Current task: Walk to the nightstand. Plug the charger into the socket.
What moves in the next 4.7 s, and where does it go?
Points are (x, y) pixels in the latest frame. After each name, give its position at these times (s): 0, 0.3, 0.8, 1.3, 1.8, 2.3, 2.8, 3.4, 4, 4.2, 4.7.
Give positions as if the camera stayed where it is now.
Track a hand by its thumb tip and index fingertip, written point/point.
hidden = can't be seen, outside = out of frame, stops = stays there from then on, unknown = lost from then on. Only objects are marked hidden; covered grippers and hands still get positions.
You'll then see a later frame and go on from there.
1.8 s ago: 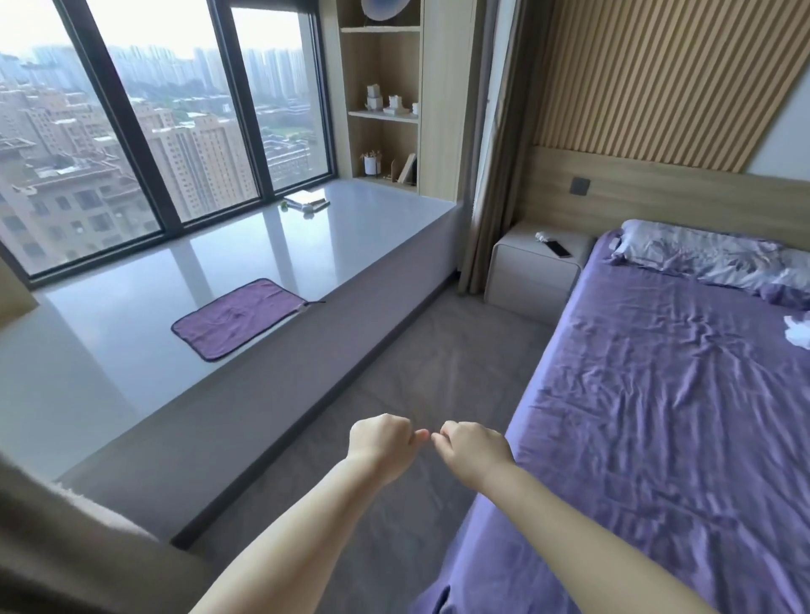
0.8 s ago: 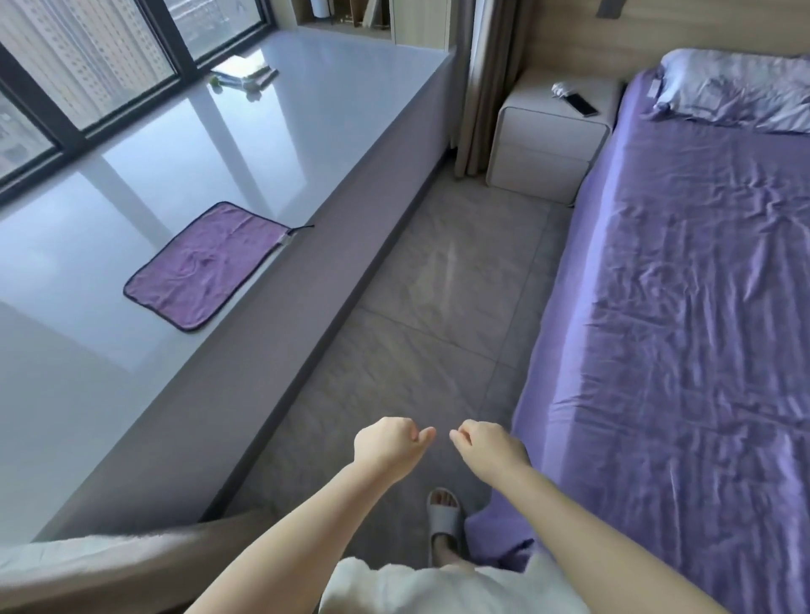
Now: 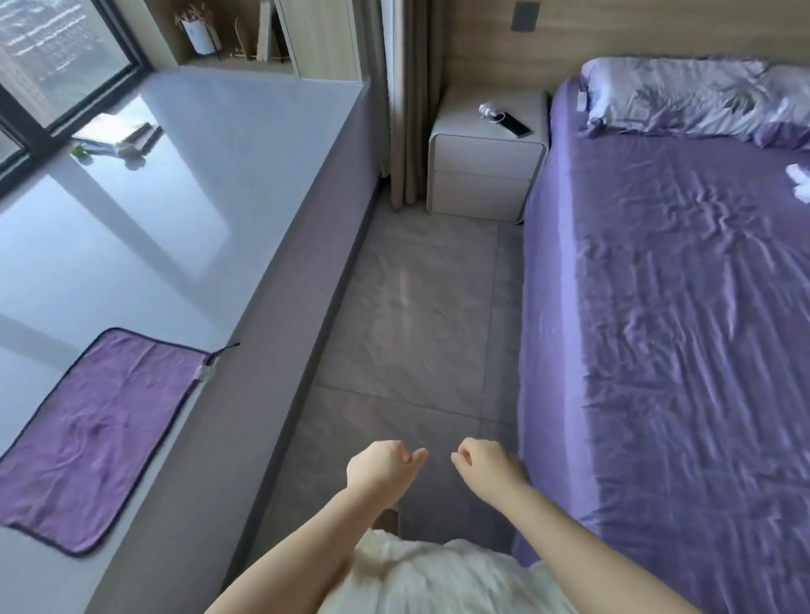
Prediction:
left hand: (418, 451)/(396, 476) (396, 363)/(372, 383) (440, 274)/(425, 291) (469, 205)/(457, 221) (457, 148)/(447, 162) (483, 120)/(472, 133) (504, 101)/(498, 114) (496, 85)/(488, 98) (485, 93)/(480, 102) (482, 97)/(476, 104) (489, 100)/(489, 104)
right hand: (458, 448)/(465, 457) (432, 366)/(441, 381) (472, 283)/(477, 293) (498, 210)/(501, 222) (488, 155)/(491, 165) (511, 124)/(513, 134) (529, 107)/(531, 114) (522, 90)/(525, 95) (502, 96)/(504, 96) (497, 101)/(496, 108) (499, 106)/(495, 108)

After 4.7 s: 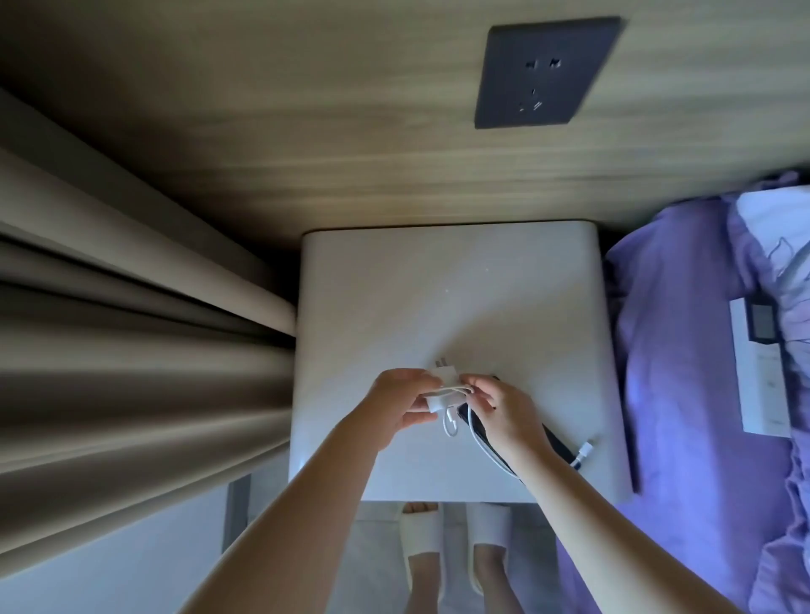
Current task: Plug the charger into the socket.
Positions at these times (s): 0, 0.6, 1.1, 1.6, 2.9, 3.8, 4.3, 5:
white charger plug: (443, 386) (378, 327) (403, 351) (381, 250) (563, 108) (544, 99) (548, 90) (543, 103)
white data cable: (473, 428) (439, 384) (498, 385) (510, 334) (497, 312) (468, 313) (532, 249) (499, 292)
left hand: (438, 384)/(441, 383) (374, 329)/(373, 317) (399, 371)/(394, 338) (367, 260)/(368, 234) (545, 131)/(583, 166) (536, 120)/(553, 144) (546, 106)/(559, 147) (474, 234)/(486, 223)
right hand: (472, 390)/(458, 378) (471, 389)/(462, 385) (507, 342)/(496, 313) (472, 331)/(466, 323) (574, 132)/(549, 141) (558, 117)/(533, 127) (562, 100)/(537, 120) (532, 240)/(509, 243)

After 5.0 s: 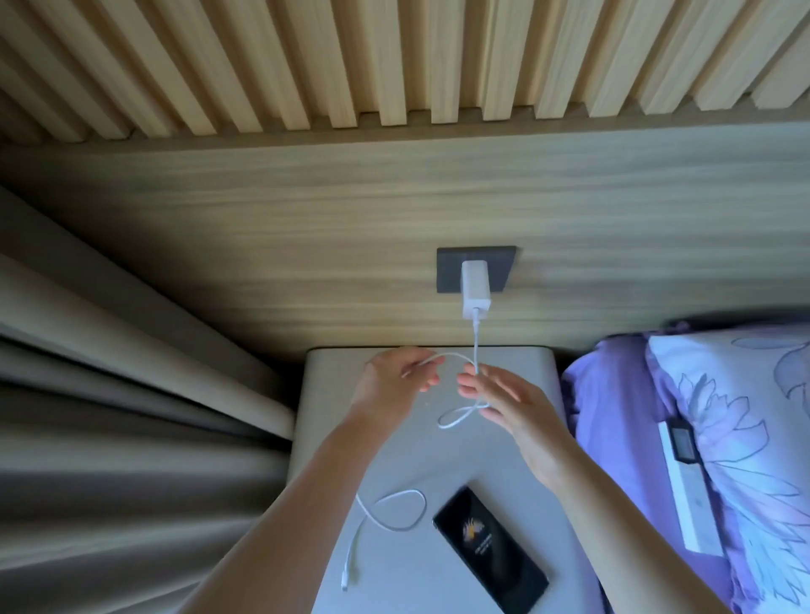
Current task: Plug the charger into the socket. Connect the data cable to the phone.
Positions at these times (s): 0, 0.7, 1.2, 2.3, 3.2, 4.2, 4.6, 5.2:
white data cable: (453, 415) (446, 457) (395, 504) (436, 467) (477, 466) (437, 444) (440, 434) (437, 452)
left hand: (433, 370)/(442, 362) (421, 475)/(418, 438) (380, 541)/(416, 482) (394, 515)/(410, 516) (451, 538)/(468, 533) (472, 478)/(469, 468) (479, 464)/(478, 457) (485, 503)/(479, 497)
right hand: (472, 379)/(457, 380) (459, 492)/(459, 474) (424, 570)/(412, 596) (429, 476)/(420, 463) (465, 464)/(454, 455) (490, 563)/(484, 519) (503, 525)/(498, 498) (533, 487)/(523, 495)

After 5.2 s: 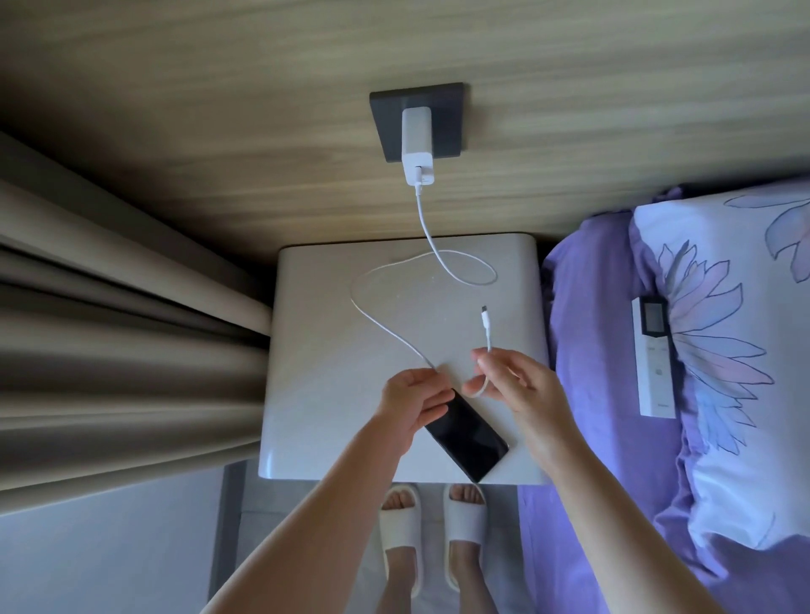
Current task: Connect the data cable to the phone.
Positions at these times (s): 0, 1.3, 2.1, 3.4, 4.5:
white data cable: (392, 332) (344, 343) hidden hidden hidden
black smartphone: (463, 433) (343, 434) hidden hidden hidden
left hand: (445, 380)/(441, 376) (316, 427)/(317, 405) unknown
right hand: (480, 355)/(471, 364) (426, 351)/(403, 337) unknown

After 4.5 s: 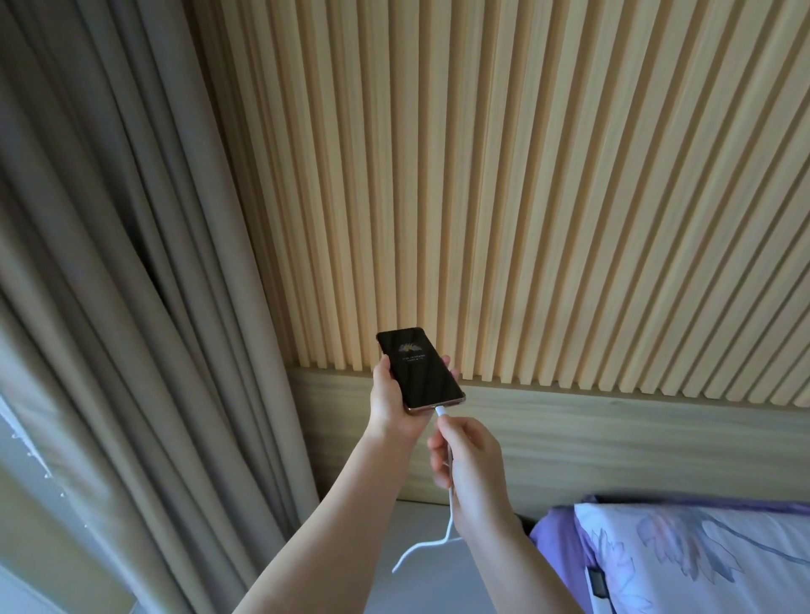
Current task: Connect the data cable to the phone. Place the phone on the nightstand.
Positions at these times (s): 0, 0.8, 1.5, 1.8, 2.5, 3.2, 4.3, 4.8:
black smartphone: (420, 370) (423, 375) (450, 383) (454, 384) (454, 396) (446, 419) (452, 594) (447, 599)
left hand: (396, 353)/(431, 350) (392, 360)/(431, 364) (421, 370)/(447, 371) (423, 370)/(447, 372) (424, 380)/(449, 379) (421, 403)/(443, 404) (434, 581)/(441, 575) (437, 587)/(443, 585)
right hand: (437, 422)/(437, 433) (453, 403)/(440, 393) (476, 397)/(460, 375) (480, 398)/(463, 374) (477, 408)/(458, 386) (466, 428)/(452, 410) outside/(460, 594) outside/(451, 601)

